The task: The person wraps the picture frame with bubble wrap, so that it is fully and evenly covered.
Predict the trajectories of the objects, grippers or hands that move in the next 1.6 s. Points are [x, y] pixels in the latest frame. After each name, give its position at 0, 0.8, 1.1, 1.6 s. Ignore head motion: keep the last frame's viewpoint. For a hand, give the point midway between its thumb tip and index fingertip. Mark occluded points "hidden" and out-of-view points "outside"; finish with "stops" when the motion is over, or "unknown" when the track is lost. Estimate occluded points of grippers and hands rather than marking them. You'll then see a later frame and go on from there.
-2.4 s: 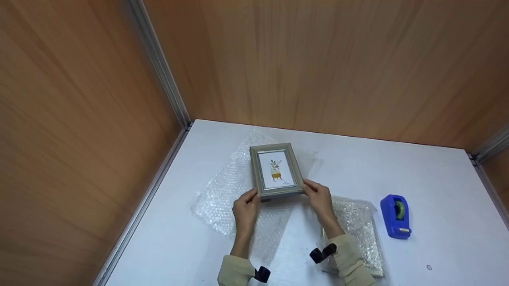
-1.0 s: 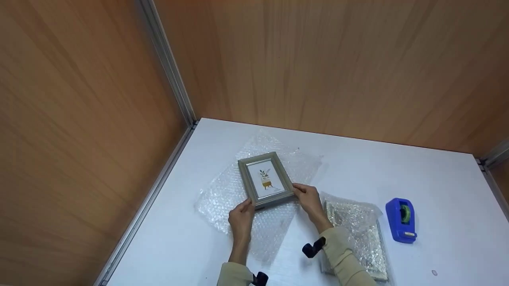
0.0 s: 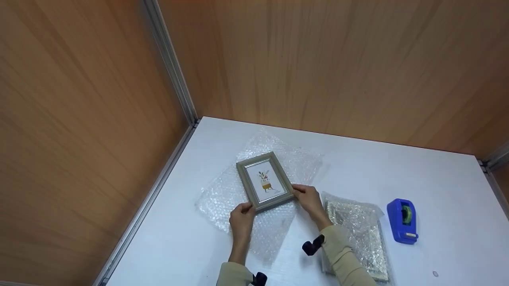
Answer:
left hand: [250, 205] [249, 203] [245, 194] [246, 192]
right hand: [288, 188] [289, 189] [291, 187] [313, 171]

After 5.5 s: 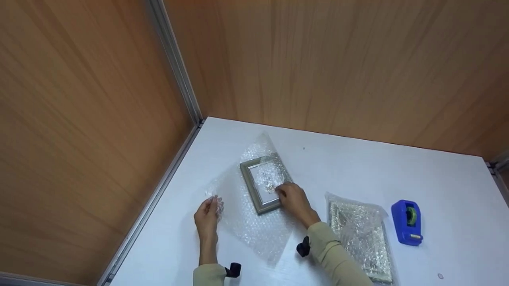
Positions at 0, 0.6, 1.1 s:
clear bubble wrap sheet: [258, 196] [266, 196] [269, 194]
left hand: [212, 198] [248, 180] [267, 178]

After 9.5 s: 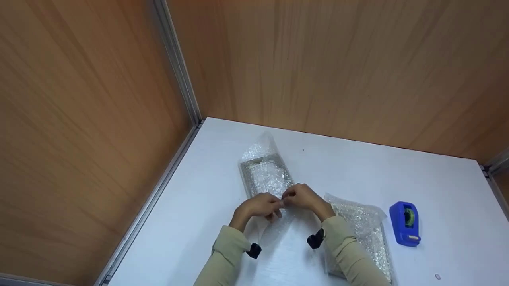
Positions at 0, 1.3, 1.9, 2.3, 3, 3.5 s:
left hand: [279, 207] [258, 207] [258, 202] [257, 205] [254, 209] [255, 209]
right hand: [279, 199] [290, 195] [290, 194] [290, 193] [314, 171] [305, 172]

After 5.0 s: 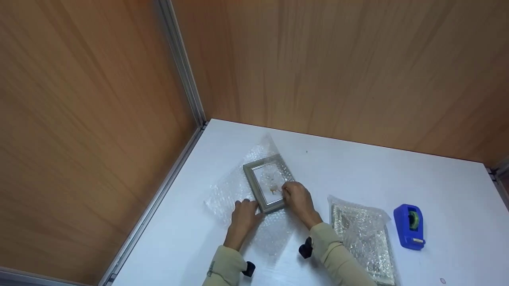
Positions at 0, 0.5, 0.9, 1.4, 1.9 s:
clear bubble wrap sheet: [261, 196] [260, 197] [261, 197] [270, 197] [272, 197]
left hand: [258, 210] [214, 194] [216, 197] [246, 181] [269, 182]

